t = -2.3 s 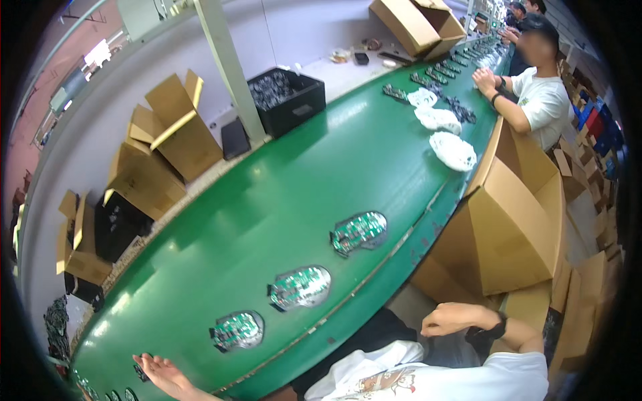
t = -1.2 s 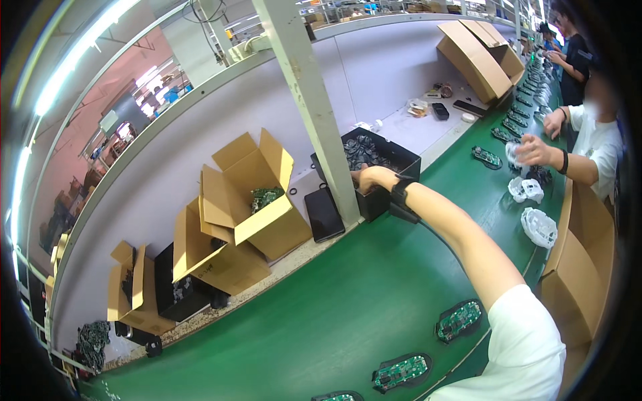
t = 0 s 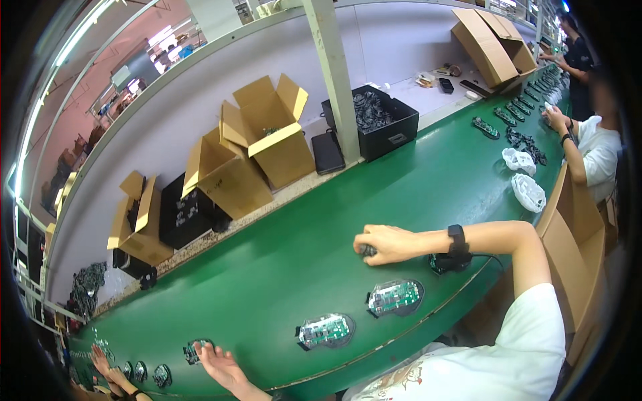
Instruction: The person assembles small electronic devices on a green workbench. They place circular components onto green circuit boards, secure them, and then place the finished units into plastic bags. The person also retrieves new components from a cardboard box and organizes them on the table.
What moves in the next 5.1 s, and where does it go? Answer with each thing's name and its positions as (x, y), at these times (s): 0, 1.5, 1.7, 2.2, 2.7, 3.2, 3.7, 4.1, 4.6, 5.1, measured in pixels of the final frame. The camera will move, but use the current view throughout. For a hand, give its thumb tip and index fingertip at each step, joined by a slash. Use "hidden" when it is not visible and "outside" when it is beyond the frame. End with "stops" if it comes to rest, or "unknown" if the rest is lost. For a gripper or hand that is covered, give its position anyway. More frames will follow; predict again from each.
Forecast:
mouse base with green circuit board: (444, 263) (453, 251) (441, 257) (362, 296) (372, 305) (367, 312) (368, 313) (370, 311) stops
mouse base with green circuit board: (394, 298) (336, 293) (331, 295) (307, 280) stops
mouse base with green circuit board: (198, 351) (213, 346) stops
black scroll wheel: hidden (397, 245) (397, 245) (397, 245) (403, 245) (361, 299) hidden hidden hidden (360, 303)
handful of black scroll wheels: (367, 250) (371, 232) stops
left hand: (201, 350)/(195, 342) (337, 330)/(345, 305) (333, 319)/(340, 296) (339, 322)/(339, 292) (377, 337)/(385, 309) (369, 346)/(376, 316) (366, 342)/(374, 315) (371, 341)/(378, 314) stops
right hand: (369, 263)/(361, 251) (468, 264)/(456, 236) (456, 266)/(444, 242) (369, 306)/(366, 282) (408, 253)/(404, 239) (373, 307)/(366, 288) (376, 314)/(359, 298) (388, 309)/(362, 296) (392, 314)/(367, 301) (393, 311)/(368, 303)

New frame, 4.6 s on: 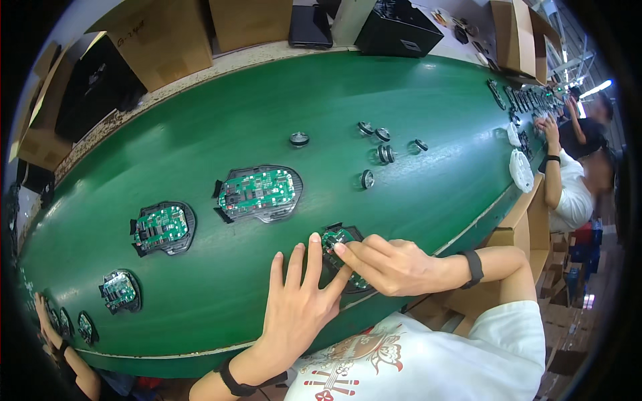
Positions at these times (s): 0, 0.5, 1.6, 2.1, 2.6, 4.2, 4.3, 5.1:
mouse base with green circuit board: (347, 259) (351, 258) (337, 262) (338, 259) (338, 263) (410, 97) stops
mouse base with green circuit board: (258, 193) (258, 193) (258, 193) (258, 193) (258, 193) (279, 252) (281, 252) (268, 272)
black scroll wheel: hidden (336, 246) (317, 269) (316, 266) (315, 268) (401, 80) (401, 80) hidden
left hand: (328, 294)/(346, 264) (331, 294)/(350, 262) (307, 303)/(335, 278) (314, 308)/(339, 274) (312, 308)/(339, 271) (283, 292)/(296, 254) (287, 294)/(299, 254) (263, 315)/(274, 275)
right hand: (367, 263)/(342, 241) (370, 261)/(344, 246) (361, 280)/(358, 272) (362, 278)/(359, 272) (365, 286)/(358, 272) (365, 157)/(385, 116) (354, 160)/(374, 116) (313, 212)/(304, 164)

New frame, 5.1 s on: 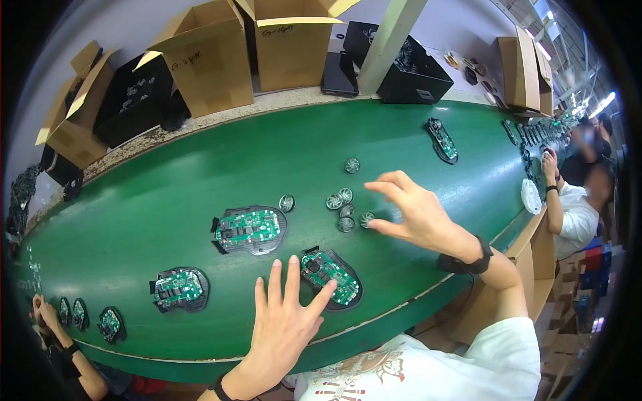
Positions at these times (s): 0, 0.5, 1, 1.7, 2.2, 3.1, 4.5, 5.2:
mouse base with green circuit board: (332, 278) (336, 276) (339, 276) (343, 275) (345, 274) (341, 273) (343, 272) (415, 136)
mouse base with green circuit board: (249, 230) (249, 230) (249, 230) (249, 230) (249, 230) (249, 230) (284, 214) (292, 254)
black scroll wheel: (367, 220) (367, 220) (358, 241) hidden hidden (328, 257) (325, 269) (410, 122)
left hand: (316, 319)/(335, 281) (322, 316)/(338, 278) (320, 309)/(340, 278) (327, 304)/(343, 277) (331, 306)/(347, 275) (322, 305)/(344, 275) (264, 246)/(269, 204) (262, 270)/(288, 247)
right hand: (372, 229)/(368, 189) (369, 240)/(366, 212) (368, 251)/(362, 238) (352, 268)/(327, 257) (358, 271)/(332, 256) (366, 269)/(346, 254) (361, 305)/(363, 278) (411, 159)/(425, 148)

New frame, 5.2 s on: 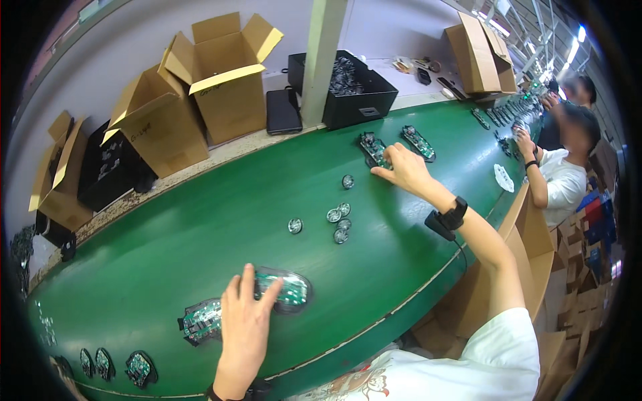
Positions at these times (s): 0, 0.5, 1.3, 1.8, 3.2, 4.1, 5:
mouse base with green circuit board: (281, 289) (305, 302) (304, 299) (307, 297) (299, 299) (296, 293) (311, 178)
mouse base with green circuit board: (205, 320) (205, 320) (205, 320) (205, 320) (205, 320) (226, 293) (225, 303)
black scroll wheel: (347, 181) (349, 179) hidden hidden (281, 307) (282, 297) (305, 163)
left hand: (258, 309)/(277, 283) (279, 322)/(305, 295) (295, 325)/(309, 300) (297, 324)/(312, 296) (276, 333)/(302, 306) (243, 334)/(237, 300) (219, 333)/(222, 302)
right hand: (377, 174)/(387, 160) (353, 189)/(344, 174) (312, 294)/(282, 281) (321, 294)/(292, 281) (328, 309)/(322, 301) (338, 308)/(308, 298) (344, 197)/(355, 172)

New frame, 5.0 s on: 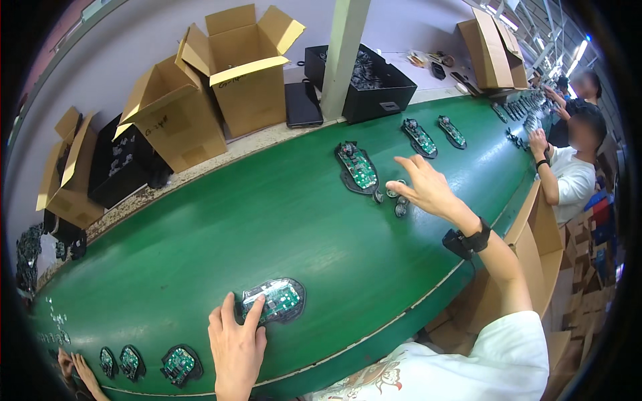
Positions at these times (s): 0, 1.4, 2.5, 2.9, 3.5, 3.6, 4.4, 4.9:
mouse base with green circuit board: (273, 301) (303, 315) (307, 309) (307, 308) (308, 307) (311, 308) (309, 300) (307, 306)
left hand: (255, 333)/(260, 299) (294, 338)/(303, 312) (303, 336)/(312, 312) (296, 340)/(290, 305) (292, 343)/(289, 305) (290, 343)/(289, 305) (286, 338)/(300, 313) (280, 336)/(309, 313)
right hand: (388, 186)/(396, 162) (310, 304)/(293, 292) (331, 307)/(299, 292) (326, 305)/(297, 288) (316, 307)/(301, 291) (315, 305)/(297, 291) (322, 311)/(304, 288) (343, 310)/(333, 303)

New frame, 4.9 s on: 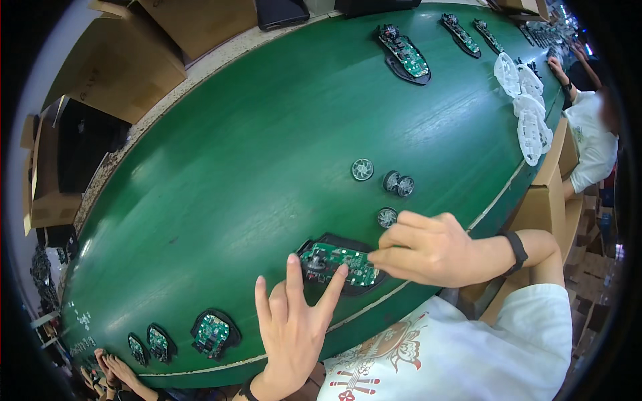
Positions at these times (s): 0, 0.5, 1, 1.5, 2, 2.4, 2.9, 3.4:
mouse base with green circuit board: (341, 263) (334, 263) (331, 269) (334, 271) (313, 267) (320, 80) (335, 76) (335, 76)
mouse base with green circuit board: (215, 334) (215, 334) (215, 334) (218, 327) (230, 313) (254, 284) (299, 267) (309, 269)
black scroll wheel: (316, 266) (313, 266) (312, 274) (310, 271) (289, 267) (307, 63) (318, 56) (318, 56)
handful of black scroll wheels: (392, 185) (392, 185) (392, 185) (392, 185) (392, 185) (392, 185) (392, 185) (301, 232)
left hand: (309, 300)/(343, 268) (312, 298)/(346, 264) (322, 298)/(346, 263) (262, 334)/(236, 298) (230, 351)/(203, 323) (237, 321)/(231, 287) (270, 301)/(287, 267) (291, 318)/(295, 284)
right hand: (388, 261)/(377, 255) (375, 275)/(371, 268) (376, 271)/(370, 266) (393, 267)/(374, 261) (377, 264)/(345, 256) (345, 121)/(337, 94) (383, 184)/(380, 126) (313, 231)/(289, 211)

